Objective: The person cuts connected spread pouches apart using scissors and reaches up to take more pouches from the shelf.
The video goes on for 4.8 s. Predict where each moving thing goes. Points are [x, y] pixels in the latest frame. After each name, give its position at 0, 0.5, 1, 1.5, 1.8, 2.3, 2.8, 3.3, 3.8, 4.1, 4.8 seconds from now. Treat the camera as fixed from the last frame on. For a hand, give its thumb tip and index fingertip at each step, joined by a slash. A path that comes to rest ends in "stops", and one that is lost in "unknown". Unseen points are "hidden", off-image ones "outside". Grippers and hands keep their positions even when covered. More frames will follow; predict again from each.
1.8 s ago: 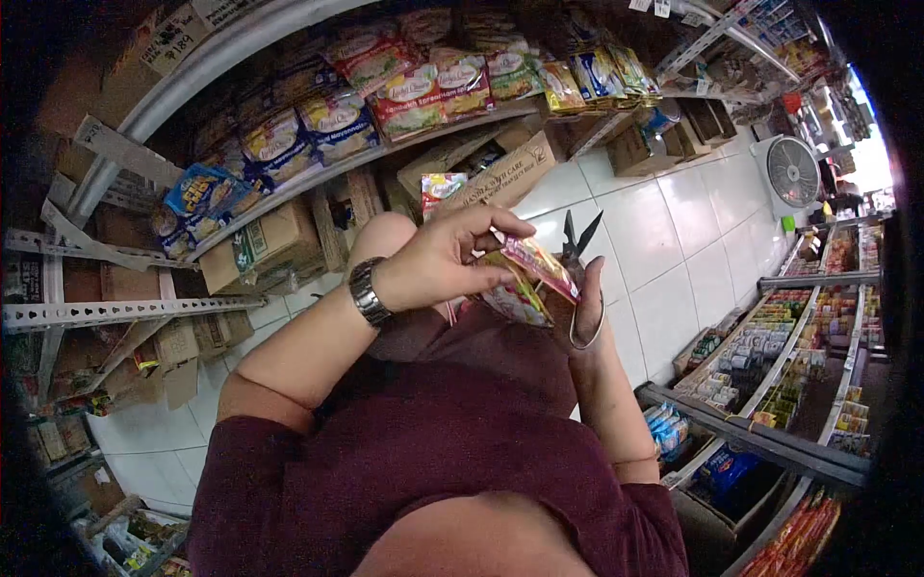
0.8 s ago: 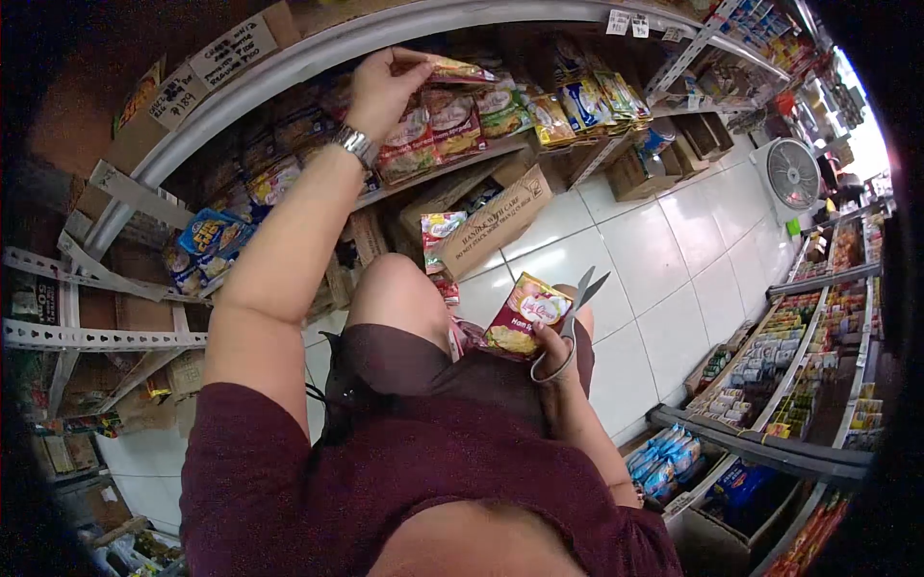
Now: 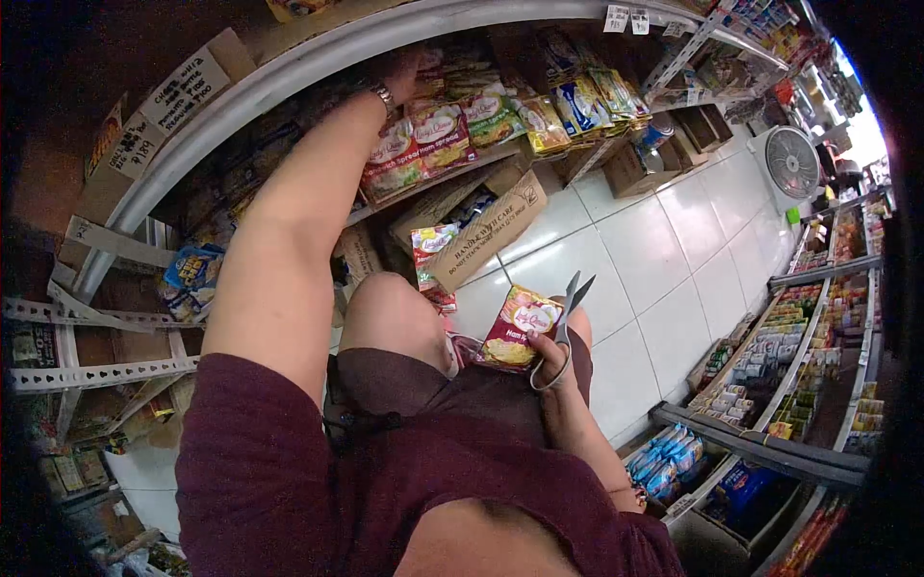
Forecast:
metal scissors: [562, 326] [564, 325] [562, 325] [596, 316] [598, 318] [590, 362] [549, 404] [549, 398] [544, 395] [539, 394] [533, 386]
pair of maroon ham spread pouches: [521, 327] [524, 326] [522, 325] [552, 297] [526, 309] [469, 319] [467, 340] [466, 336] [466, 336] [467, 332] [464, 325]
left hand: [430, 73]/[430, 50] [420, 70]/[415, 46] [399, 95]/[402, 64] [511, 303]/[521, 290] [512, 313]/[521, 298] [463, 276]/[471, 274] [458, 301]/[463, 289] [465, 298]/[461, 286] [465, 296]/[461, 285] stops
right hand: [531, 335]/[528, 312] [534, 332]/[533, 308] [531, 331]/[528, 310] [577, 297]/[563, 272] [577, 292]/[561, 266] [585, 371]/[574, 347] [560, 452]/[538, 391] [561, 445]/[538, 386] [552, 442]/[533, 386] [551, 442]/[529, 384] [535, 431]/[531, 378]

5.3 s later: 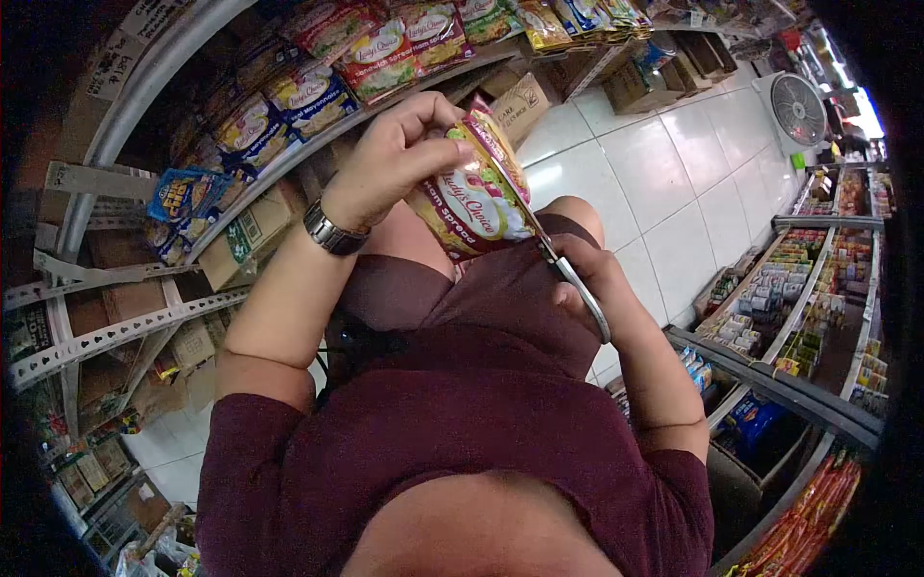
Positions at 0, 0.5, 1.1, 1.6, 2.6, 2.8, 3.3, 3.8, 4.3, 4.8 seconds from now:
metal scissors: [550, 252] [546, 258] [537, 255] [544, 254] [543, 243] [569, 226] [597, 181] [556, 179] [570, 141] [508, 12]
pair of maroon ham spread pouches: [474, 188] [470, 210] [468, 221] [478, 224] [488, 227] [486, 218] [502, 197] [490, 176] [515, 139] [454, 13]
left hand: [469, 148]/[467, 137] [470, 187]/[497, 138] [471, 200]/[501, 145] [487, 208]/[515, 150] [499, 210]/[527, 153] [490, 203]/[512, 147] [491, 178]/[496, 115] [473, 130]/[467, 108] [448, 49]/outside [412, 32]/outside
right hand: [550, 295]/[542, 254] [555, 304]/[547, 262] [547, 305]/[540, 260] [559, 294]/[539, 255] [560, 290]/[532, 246] [590, 279]/[554, 245] [569, 172]/[551, 158] [521, 171]/[521, 162] [526, 147]/[551, 129] [462, 22]/outside

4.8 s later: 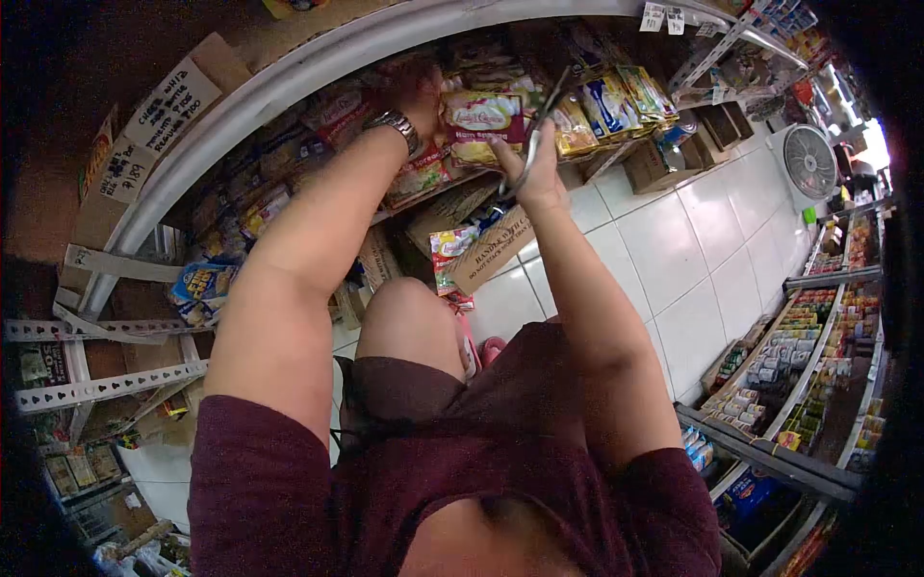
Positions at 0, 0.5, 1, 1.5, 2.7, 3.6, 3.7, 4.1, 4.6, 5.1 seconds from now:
metal scissors: [539, 127] [485, 117] [551, 133] [575, 261] [548, 250] [582, 247] [609, 244] [619, 244] stops
pair of maroon ham spread pouches: [484, 125] [457, 132] [461, 116] [447, 115] hidden hidden hidden hidden hidden hidden
red sandwich spread pouches: [452, 251] [452, 251] [452, 251] [452, 251] [461, 252] [547, 259] [573, 247] [591, 237] stops
left hand: [439, 120]/[436, 73] [434, 116]/[447, 84] [481, 150]/[511, 124] [477, 158]/[488, 144] [458, 257]/[447, 249] [483, 335]/[479, 331] [485, 334]/[480, 331] [471, 330]/[465, 328] [458, 314]/[453, 315] [477, 306]/[474, 309]
right hand: [490, 138]/[525, 107] [474, 133]/[491, 109] [519, 143]/[538, 114] [549, 259]/[564, 239] [520, 262]/[533, 240] [557, 261]/[563, 248] [585, 250]/[586, 244] [602, 245]/[604, 247] [602, 250]/[595, 260] [600, 245]/[599, 252]

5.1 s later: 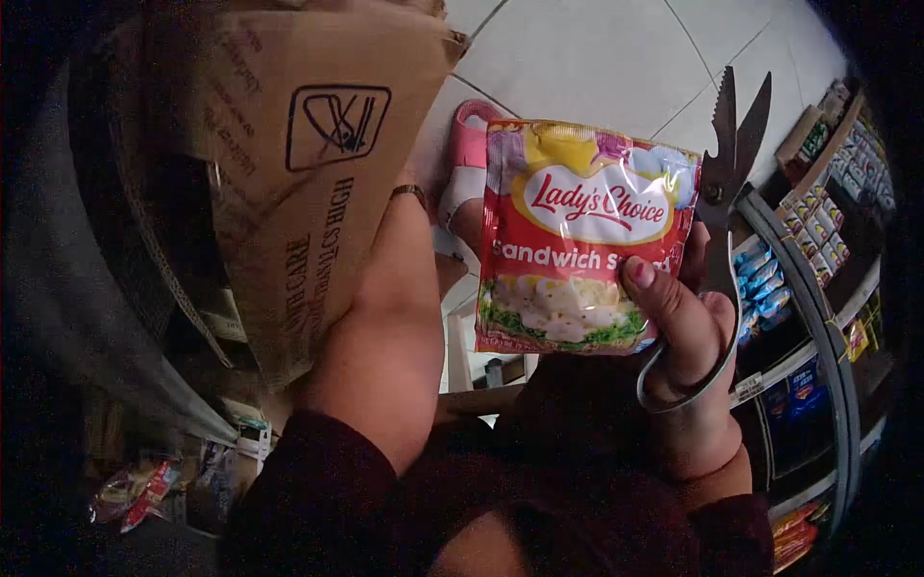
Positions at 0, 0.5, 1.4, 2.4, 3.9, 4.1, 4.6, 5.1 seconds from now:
metal scissors: [716, 216] [759, 292] outside outside [419, 557] outside [250, 420] [221, 335]
red sandwich spread pouches: [586, 238] [614, 266] outside outside [347, 536] [379, 530] [371, 527] [365, 530]
single red sandwich spread pouch: [393, 183] [394, 187] outside outside [341, 565] [372, 561] [365, 559] [357, 565]
open "Handle with care" cardboard box: [296, 180] [296, 180] [296, 180] [296, 180] [296, 180] [296, 180] [282, 238] [260, 287]
left hand: [420, 163]/[418, 166] [396, 192]/[397, 193] outside outside/[319, 566] [323, 539]/[316, 522] [359, 536]/[345, 515] [359, 531]/[345, 511] [350, 535]/[334, 511]
right hand: [644, 252]/[638, 195] [691, 306]/[660, 216] outside outside [418, 553]/[422, 548] outside [300, 422]/[240, 426] [263, 342]/[208, 324]

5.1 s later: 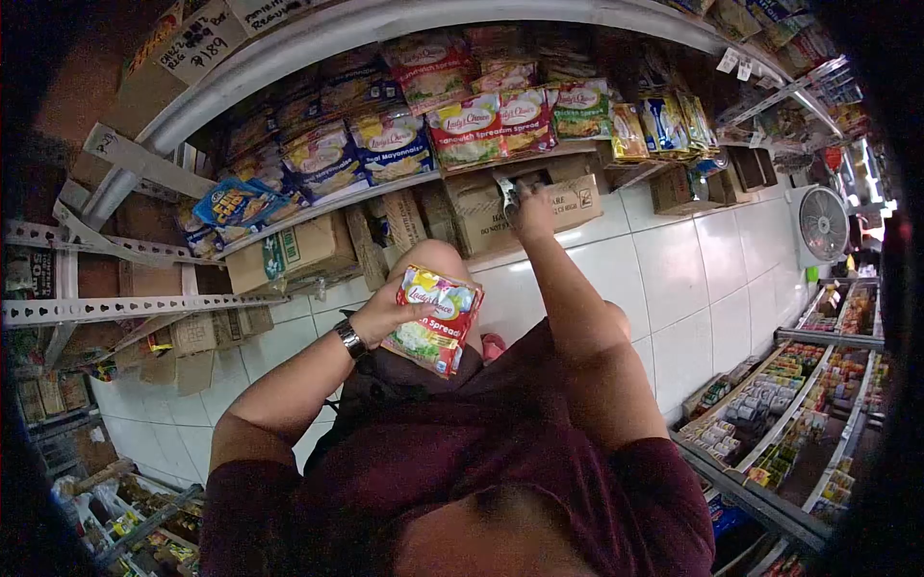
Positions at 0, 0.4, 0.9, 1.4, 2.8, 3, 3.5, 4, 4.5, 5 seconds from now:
metal scissors: [508, 192] [501, 196] [500, 225] [410, 224] [348, 240] [349, 245] [357, 245] [373, 256] [393, 258] [521, 254]
red sandwich spread pouches: [440, 322] [438, 320] [438, 286] [484, 269] [442, 77] [435, 78] [433, 77] [432, 73] [445, 67] [442, 67]
single red sandwich spread pouch: [430, 319] [428, 320] [408, 298] [471, 278] [435, 76] [426, 79] [423, 77] [429, 71] [447, 66] hidden
left hand: [435, 307]/[440, 286] [431, 309]/[436, 287] [400, 283]/[425, 281] [470, 274]/[476, 251] [349, 224]/[345, 195] [353, 232]/[351, 204] [360, 233]/[362, 206] [368, 236]/[376, 214] [390, 241]/[392, 213] [448, 262]/[449, 222]
right hand: [515, 210]/[520, 186] [518, 210]/[518, 189] [502, 233]/[503, 215] [522, 286]/[525, 244] [407, 53]/[416, 8] [400, 77]/[410, 32] [403, 83]/[389, 45] [405, 69]/[412, 33] [407, 89]/[418, 39] [468, 277]/[465, 244]

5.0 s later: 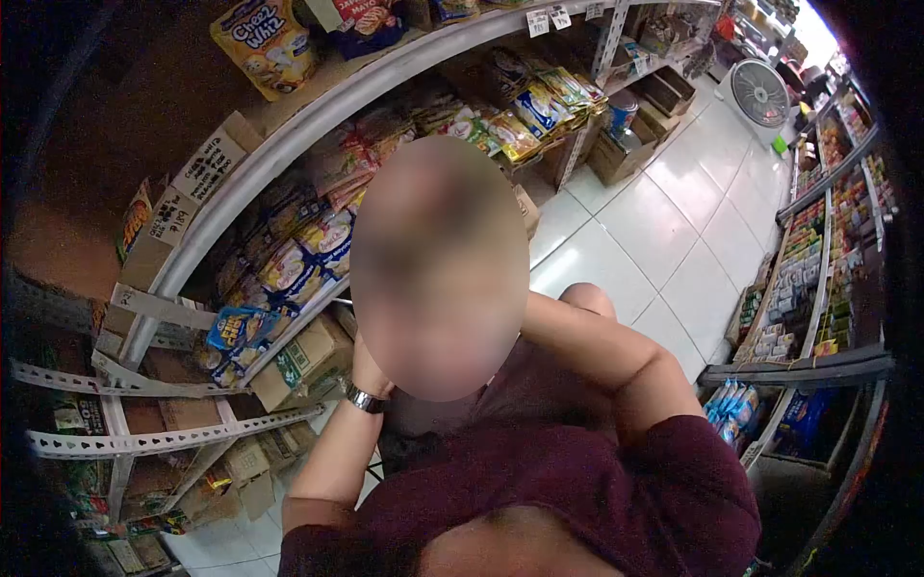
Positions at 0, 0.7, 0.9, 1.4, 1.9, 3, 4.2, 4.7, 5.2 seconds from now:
metal scissors: [455, 276] [565, 227] [559, 226] [557, 227] [571, 143] [593, 200] [591, 246] [601, 237] hidden
left hand: [392, 304]/[385, 277] [550, 171]/[540, 145] [546, 153]/[539, 120] [530, 130]/[516, 115] [531, 141]/[523, 121] [552, 122]/[559, 99] [566, 218]/[579, 194] [467, 293]/[467, 289] [440, 351]/[433, 354]
right hand: [415, 311]/[408, 288] [546, 242]/[544, 241] [544, 240]/[543, 242] [544, 238]/[540, 243] [556, 162]/[569, 158] [571, 210]/[575, 212] [580, 237]/[575, 241] [591, 234]/[588, 242] [601, 416]/[600, 430]

